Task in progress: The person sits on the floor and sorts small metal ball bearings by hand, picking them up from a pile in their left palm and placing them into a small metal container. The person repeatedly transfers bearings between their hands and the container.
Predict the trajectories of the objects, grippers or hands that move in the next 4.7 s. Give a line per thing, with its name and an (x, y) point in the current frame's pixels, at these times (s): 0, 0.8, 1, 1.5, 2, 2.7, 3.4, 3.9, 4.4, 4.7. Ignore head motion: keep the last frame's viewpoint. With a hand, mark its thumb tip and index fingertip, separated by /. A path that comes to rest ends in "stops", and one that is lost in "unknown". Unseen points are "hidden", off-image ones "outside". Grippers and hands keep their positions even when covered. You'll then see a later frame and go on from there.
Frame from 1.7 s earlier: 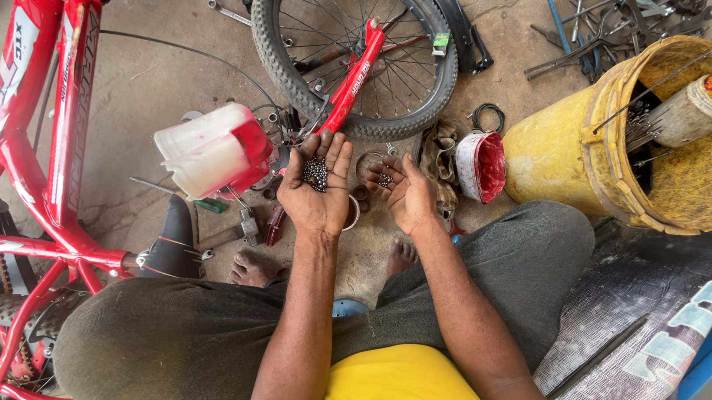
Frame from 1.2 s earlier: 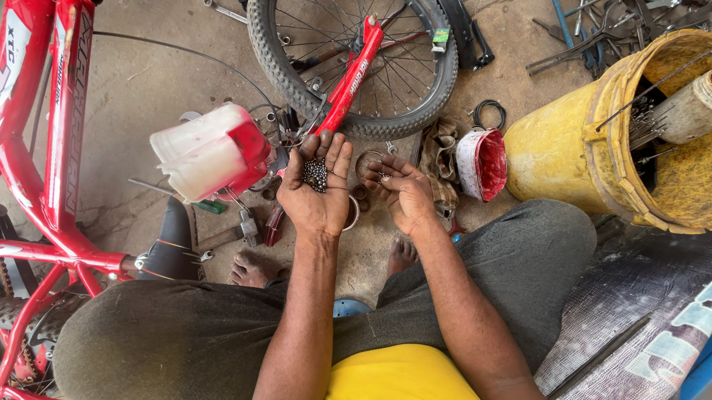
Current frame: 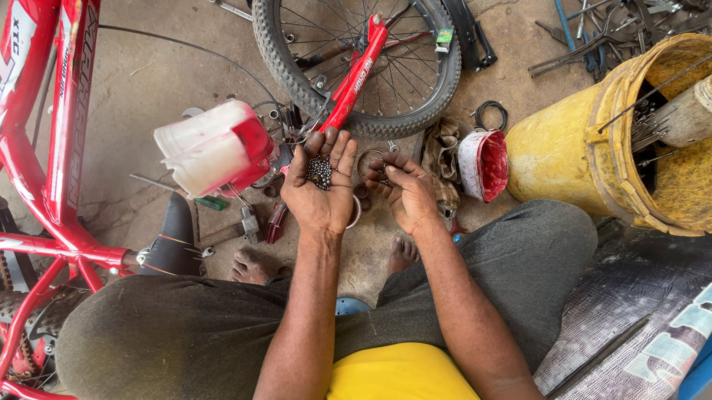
small bunch of metal ball bearings: (383, 176) (380, 179) (380, 180) (378, 183) (379, 184) (400, 184) (406, 185) (384, 200) (384, 208) (377, 213)
left hand: (295, 150)/(318, 138) (295, 150)/(319, 139) (295, 151)/(319, 140) (295, 151)/(319, 140) (296, 150)/(320, 139) (297, 148)/(321, 138) (301, 152)/(328, 142) (302, 139)/(332, 138) (301, 145)/(331, 139) (295, 127)/(328, 120)
right hand: (390, 167)/(385, 157) (382, 171)/(382, 158) (386, 168)/(382, 158) (383, 170)/(379, 159) (383, 169)/(379, 161) (412, 151)/(400, 168) (442, 155)/(408, 163) (407, 172)/(378, 182) (394, 189)/(377, 190) (395, 189)/(365, 201)

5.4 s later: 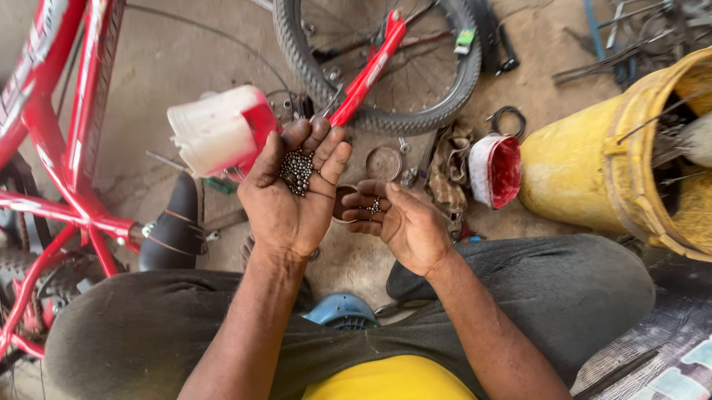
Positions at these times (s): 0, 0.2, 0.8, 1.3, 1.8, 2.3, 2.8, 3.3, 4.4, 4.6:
pile of metal ball bearings: (296, 171) (287, 175) (293, 171) (296, 169) (298, 165) (291, 161) (290, 162) (294, 164) (317, 163) (313, 162)
small bunch of metal ball bearings: (375, 206) (375, 204) (370, 212) (358, 217) (359, 212) (360, 205) (358, 207) hidden hidden hidden
left hand: (269, 136)/(303, 129) (258, 141)/(293, 133) (268, 136)/(304, 130) (270, 134)/(308, 127) (273, 132)/(308, 127) (266, 127)/(302, 122) (266, 129)/(301, 124) (269, 131)/(305, 127) (294, 128)/(330, 124) (289, 129)/(325, 125)
right hand: (395, 183)/(361, 187) (388, 189)/(360, 184) (392, 177)/(358, 192) (369, 224)/(346, 205) (365, 198)/(346, 197) (384, 173)/(347, 186) (370, 184)/(347, 187) (379, 186)/(359, 180) (408, 166)/(387, 180) (386, 190)/(367, 184)

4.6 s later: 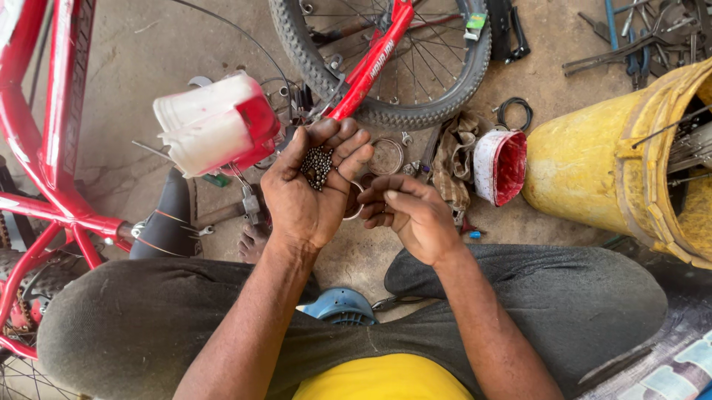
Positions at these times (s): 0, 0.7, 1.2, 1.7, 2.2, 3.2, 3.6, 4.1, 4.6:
small bunch of metal ball bearings: hidden (367, 209) (359, 216) (359, 220) (362, 216) (418, 175) (423, 169) (375, 198) (360, 218)
left hand: (292, 133)/(330, 129) (283, 132)/(321, 128) (278, 134)/(317, 128) (277, 134)/(317, 128) (279, 134)/(319, 129) (292, 132)/(334, 126) (287, 132)/(330, 125) stops
right hand: (392, 194)/(372, 187) (390, 178)/(353, 192) (367, 201)/(345, 197) (363, 215)/(344, 202) (375, 186)/(347, 199) (426, 164)/(417, 152) (434, 156)/(420, 145) (407, 167)/(367, 177) (357, 213)/(346, 203)

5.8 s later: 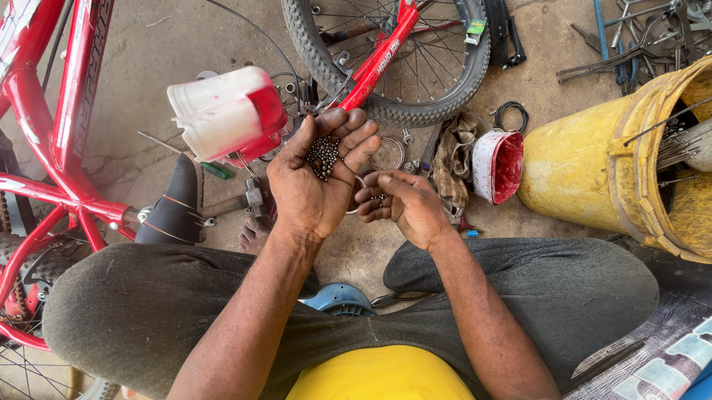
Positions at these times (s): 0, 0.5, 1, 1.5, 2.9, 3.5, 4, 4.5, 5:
pile of metal ball bearings: (323, 157) (324, 156) (329, 156) (339, 155) (326, 157) stops
left hand: (299, 119)/(342, 115) (301, 118)/(343, 114) (307, 119)/(347, 115) (321, 117)/(359, 115) (306, 122)/(345, 116) (305, 121)/(346, 117) (306, 121)/(346, 116) (309, 122)/(348, 119) (310, 124)/(349, 121)
right hand: (385, 178)/(367, 181) (379, 206)/(364, 186) (401, 178)/(398, 170) (439, 159)/(441, 151) (388, 180)/(375, 174) (403, 161)/(367, 178) (385, 172)/(361, 185) (375, 209)/(358, 192) (385, 178)/(362, 185)

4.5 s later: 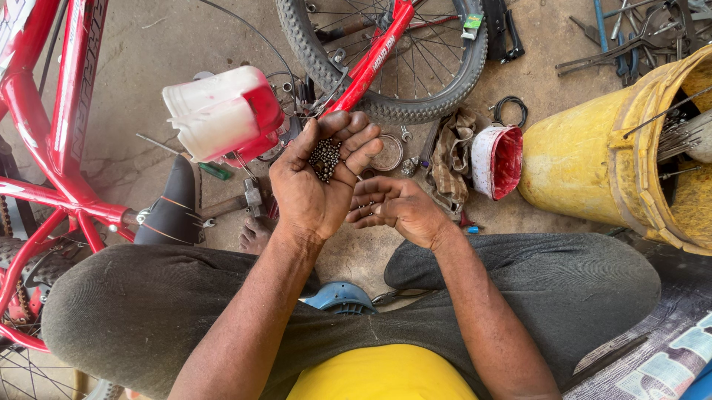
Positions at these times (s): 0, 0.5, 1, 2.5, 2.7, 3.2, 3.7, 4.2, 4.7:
small bunch of metal ball bearings: (369, 206) (371, 200) hidden (407, 166) (406, 166) (408, 171) (402, 172) hidden hidden
right hand: (372, 209)/(355, 191) (381, 177)/(359, 184) (410, 156)/(381, 169) (445, 144)/(389, 150) (426, 160)/(390, 152) (401, 182)/(391, 158) (443, 148)/(382, 156) (397, 166)/(366, 185) (400, 151)/(381, 150)

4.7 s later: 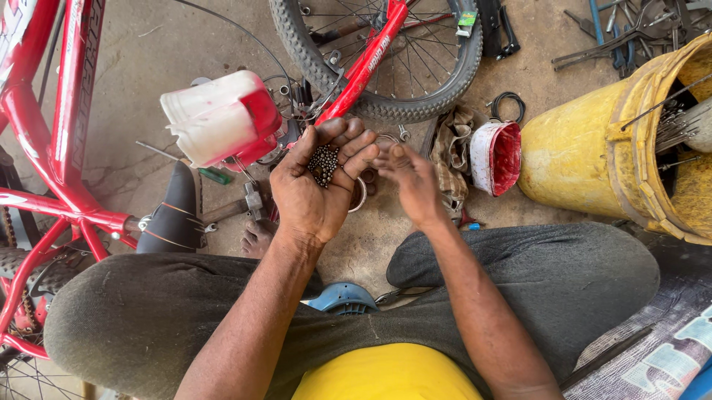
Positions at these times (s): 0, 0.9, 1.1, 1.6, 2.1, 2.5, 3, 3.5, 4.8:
pile of metal ball bearings: (324, 163) (336, 182) hidden hidden hidden hidden (331, 190) (331, 197) (324, 180)
small bunch of metal ball bearings: hidden hidden hidden hidden hidden hidden hidden (370, 193) (389, 196)
left hand: (302, 128)/(339, 123) (322, 146)/(355, 139) (326, 148)/(358, 145) (327, 158)/(359, 158) (323, 160)/(358, 160) (318, 155)/(353, 152) (321, 157)/(340, 156) (323, 158)/(333, 159) (308, 146)/(337, 145)
right hand: (397, 148)/(378, 147) (367, 192)/(344, 163) (356, 196)/(339, 166) (342, 210)/(334, 185) (335, 203)/(328, 195) (330, 192)/(329, 188) (340, 180)/(333, 183) (376, 178)/(368, 171) (403, 169)/(388, 168)

